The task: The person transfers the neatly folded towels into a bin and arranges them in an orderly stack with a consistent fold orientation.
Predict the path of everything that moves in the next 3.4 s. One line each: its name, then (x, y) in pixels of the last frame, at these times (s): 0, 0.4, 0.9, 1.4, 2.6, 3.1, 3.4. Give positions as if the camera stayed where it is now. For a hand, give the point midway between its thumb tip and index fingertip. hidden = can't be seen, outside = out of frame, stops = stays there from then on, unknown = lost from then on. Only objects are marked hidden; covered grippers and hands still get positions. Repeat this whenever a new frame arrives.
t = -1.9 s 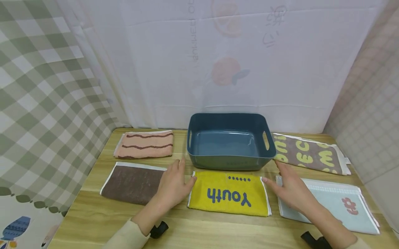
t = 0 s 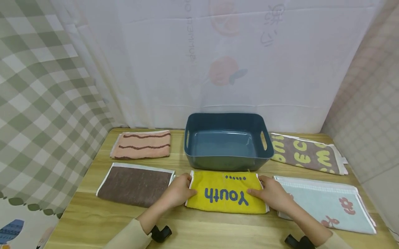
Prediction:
yellow Youth towel: (226, 192) (226, 193) (227, 193) (228, 191) (231, 154) (231, 131) (229, 129)
left hand: (199, 189) (200, 184) (204, 185) (201, 184) (198, 151) (201, 126) (202, 123)
right hand: (256, 185) (254, 188) (254, 187) (262, 189) (269, 145) (269, 122) (263, 118)

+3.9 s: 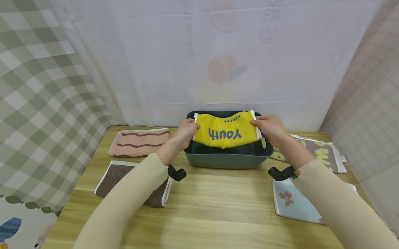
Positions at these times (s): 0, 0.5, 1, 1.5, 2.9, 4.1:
yellow Youth towel: (226, 131) (224, 138) (224, 141) (223, 141) (226, 143) (226, 143)
left hand: (204, 124) (206, 134) (204, 134) (208, 132) (234, 127) (282, 178)
right hand: (255, 119) (250, 127) (250, 131) (250, 134) (280, 119) (339, 171)

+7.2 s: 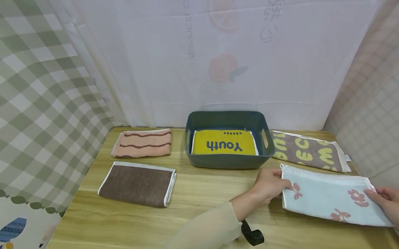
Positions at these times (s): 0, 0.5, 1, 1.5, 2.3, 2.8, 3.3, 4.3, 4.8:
light blue floral towel: (330, 196) (325, 185) (314, 166) (297, 146) (261, 130) (242, 126) (230, 134) (226, 141) (224, 142)
left hand: (298, 187) (289, 172) (280, 154) (263, 134) (231, 120) (213, 119) (206, 126) (205, 133) (205, 118)

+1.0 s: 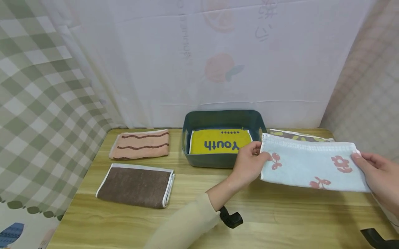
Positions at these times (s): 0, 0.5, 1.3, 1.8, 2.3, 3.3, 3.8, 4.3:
light blue floral towel: (310, 164) (293, 145) (258, 129) (239, 126) (228, 134) (223, 140) stops
left hand: (277, 153) (260, 133) (228, 119) (210, 119) (203, 125) (202, 133) (202, 118) (190, 118)
right hand: (358, 156) (340, 137) (302, 118) (278, 112) (261, 120) (254, 126) (253, 123) (247, 128)

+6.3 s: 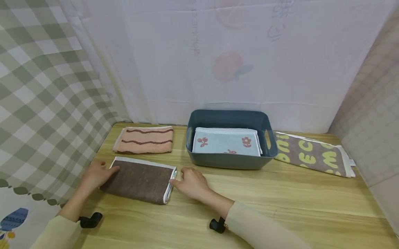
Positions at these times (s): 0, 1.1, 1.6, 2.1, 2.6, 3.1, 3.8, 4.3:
brown towel with white trim: (138, 181) (140, 180) (139, 181) (138, 180) (137, 174) (144, 161) (186, 138) (209, 126)
left hand: (111, 166) (122, 171) (125, 169) (125, 165) (123, 154) (130, 143) (161, 125) (180, 115)
right hand: (177, 180) (168, 185) (167, 187) (174, 187) (179, 176) (197, 155) (231, 132) (251, 120)

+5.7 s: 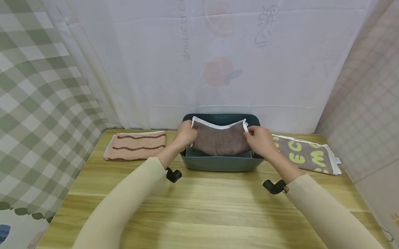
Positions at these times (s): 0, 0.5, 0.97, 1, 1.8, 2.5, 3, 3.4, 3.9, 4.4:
gray towel with green letters: (303, 154) (303, 154) (303, 154) (303, 154) (303, 154) (299, 153) (299, 152) (299, 158) (300, 167) (300, 173)
left hand: (197, 128) (198, 129) (200, 126) (200, 126) (277, 165) (291, 167) (287, 176) (289, 187) (284, 197) (283, 199)
right hand: (250, 132) (250, 135) (258, 126) (259, 126) (311, 137) (330, 156) (330, 162) (331, 166) (332, 175) (336, 179)

